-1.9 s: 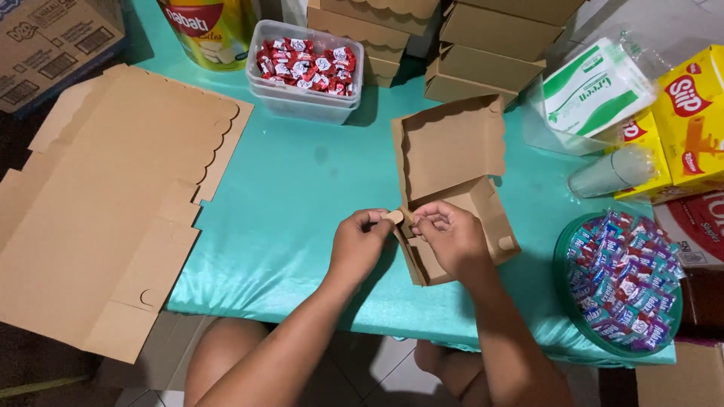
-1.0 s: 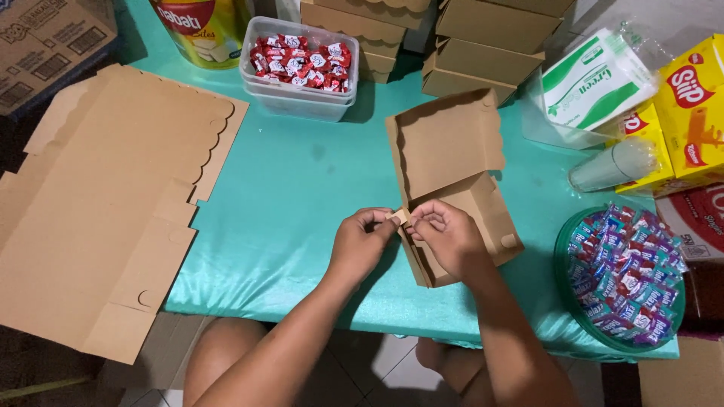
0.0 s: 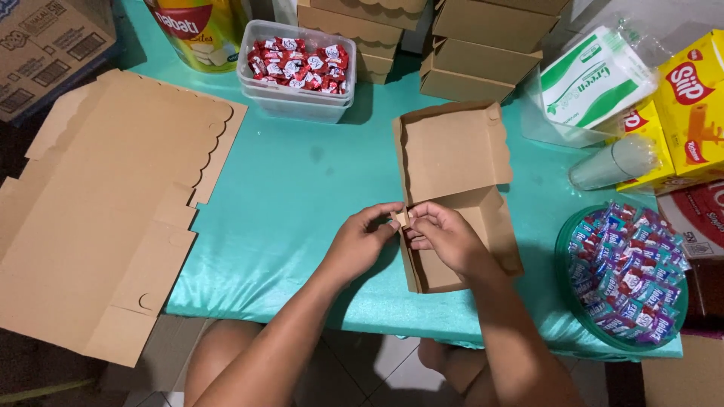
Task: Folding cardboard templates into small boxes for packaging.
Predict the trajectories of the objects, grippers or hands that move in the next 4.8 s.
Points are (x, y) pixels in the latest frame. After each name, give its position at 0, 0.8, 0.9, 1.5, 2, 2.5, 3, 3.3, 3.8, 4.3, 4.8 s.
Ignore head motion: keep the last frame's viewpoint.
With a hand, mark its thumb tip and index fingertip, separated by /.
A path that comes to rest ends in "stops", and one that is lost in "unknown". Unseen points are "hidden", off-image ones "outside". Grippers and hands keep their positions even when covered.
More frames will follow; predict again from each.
brown cardboard box with scalloped lid: (456, 197) (458, 201) (457, 200) (459, 202) (456, 203) (455, 205) (455, 203) (455, 204) (445, 200) stops
left hand: (395, 227)/(403, 209) (397, 225)/(404, 213) (399, 224)/(404, 215) (399, 224)/(401, 219) (399, 223)/(403, 218) (399, 224)/(403, 219) (391, 221)/(401, 226) (392, 226)/(401, 223) (398, 226)/(399, 218) (405, 230)/(394, 227) (395, 233)/(372, 254)
right hand: (413, 223)/(407, 220) (413, 230)/(408, 229) (414, 227)/(407, 228) (414, 229)/(403, 230) (412, 226)/(403, 229) (409, 229)/(404, 228) (402, 237)/(412, 237) (409, 238)/(409, 243) (459, 221)/(465, 200) (482, 229)/(486, 227) (513, 215)/(516, 193)

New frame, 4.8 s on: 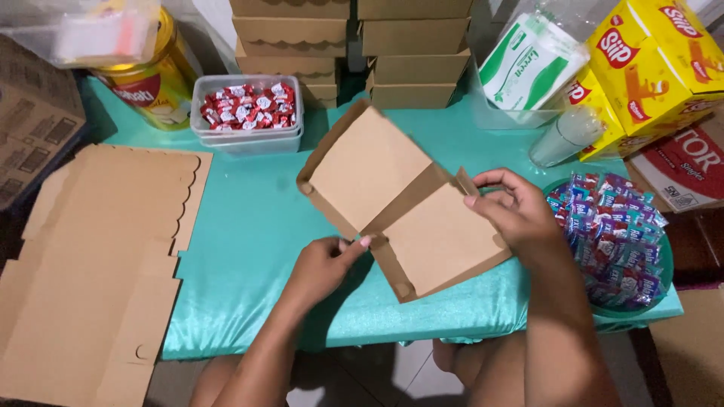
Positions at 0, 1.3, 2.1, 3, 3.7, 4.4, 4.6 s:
brown cardboard box with scalloped lid: (405, 203) (367, 244) (366, 256) (366, 259) (363, 259) (363, 252) (355, 251)
left hand: (365, 243)/(350, 266) (372, 251)/(375, 256) (381, 264)/(388, 270) (385, 266)/(390, 262) (384, 266)/(386, 266) (374, 260)/(382, 269) (376, 258)/(372, 260)
right hand: (470, 205)/(472, 184) (390, 271)/(395, 237) (397, 259)/(399, 250) (396, 263)/(401, 253) (390, 259)/(394, 253) (395, 278)/(401, 239) (390, 274)/(394, 248)

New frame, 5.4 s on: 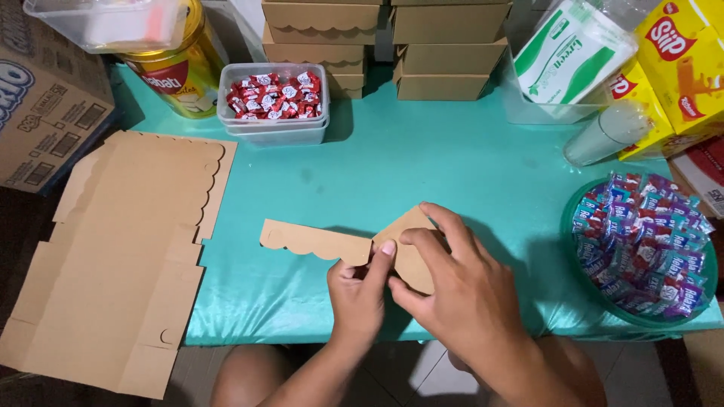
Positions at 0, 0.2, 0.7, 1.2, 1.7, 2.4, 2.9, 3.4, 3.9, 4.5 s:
brown cardboard box with scalloped lid: (369, 246) (367, 246) (399, 227) (396, 221) (401, 205) (404, 196) (397, 195) (395, 193) (390, 186) (387, 183)
left hand: (385, 250)/(389, 264) (383, 249)/(386, 261) (397, 267)/(398, 263) (352, 232)/(342, 241) (334, 202)/(323, 172) (331, 196)/(344, 163) (317, 206)/(332, 182) (361, 214)/(338, 195) (363, 210)/(334, 191) (366, 212)/(322, 174)
right hand: (402, 278)/(408, 241) (401, 273)/(408, 240) (468, 208)/(462, 185) (436, 214)/(444, 190) (454, 187)/(461, 158) (468, 180)/(464, 154) (466, 190)/(463, 176) (448, 202)/(451, 182) (457, 194)/(453, 178) (433, 225)/(445, 187)

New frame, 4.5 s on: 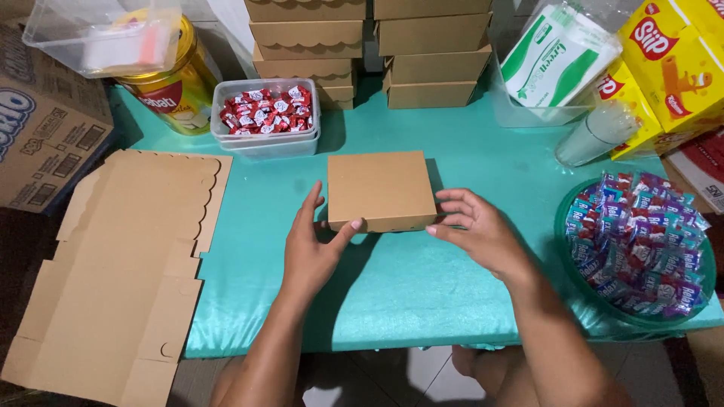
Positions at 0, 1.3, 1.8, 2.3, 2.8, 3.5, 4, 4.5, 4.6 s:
brown cardboard box with scalloped lid: (380, 191) (373, 183) (378, 184) (378, 183) (377, 183) (385, 172) (374, 175) (361, 212) (360, 212)
left hand: (359, 221)/(316, 184) (333, 206)/(316, 193) (328, 225)/(320, 191) (324, 221)/(317, 197) (337, 207)/(329, 196) (336, 208)/(330, 186) (314, 206)/(322, 191) (337, 223)/(353, 210) (337, 223)/(352, 212)
right hand: (427, 232)/(438, 193) (443, 209)/(437, 196) (424, 194)/(432, 186) (419, 199)/(432, 188) (417, 200)/(427, 191) (432, 195)/(438, 177) (408, 214)/(431, 176) (338, 277)/(346, 249) (336, 277)/(345, 249)

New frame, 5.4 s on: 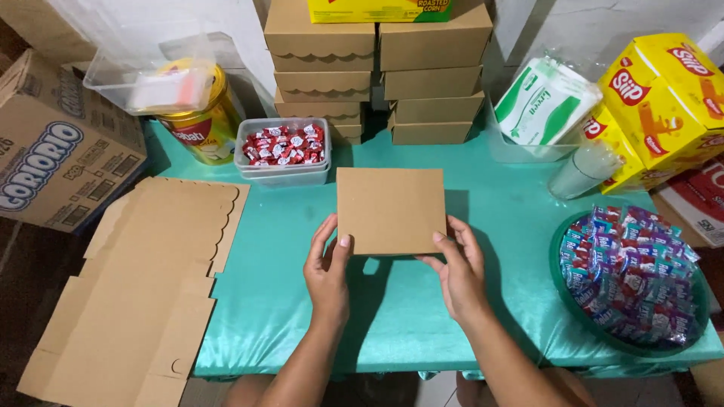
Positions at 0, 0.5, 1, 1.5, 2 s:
brown cardboard box with scalloped lid: (391, 211) (381, 228) (397, 248) (385, 212) (389, 209)
left hand: (345, 236)/(336, 217) (392, 274)/(353, 242) (418, 291)/(384, 267) (339, 243)/(333, 228) (347, 239)/(338, 228)
right hand: (435, 234)/(438, 217) (436, 243)/(424, 225) (430, 249)/(416, 242) (435, 229)/(437, 212) (407, 244)/(435, 227)

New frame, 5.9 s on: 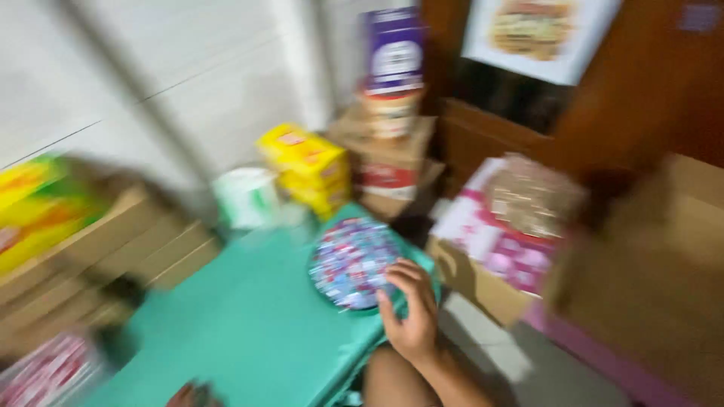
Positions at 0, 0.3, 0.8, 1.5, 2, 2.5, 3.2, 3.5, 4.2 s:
flat brown cardboard box template: outside outside outside outside outside outside outside outside (98, 403)
left hand: (218, 406)/(210, 395) (225, 393)/(220, 383) outside outside outside outside outside outside outside
right hand: (379, 297)/(384, 280) (242, 354)/(231, 332) (212, 374)/(203, 357) (246, 329)/(235, 320) (244, 327)/(232, 317) (244, 326)/(233, 317) (246, 325)/(235, 314) (244, 325)/(233, 314) (254, 271)/(245, 265)

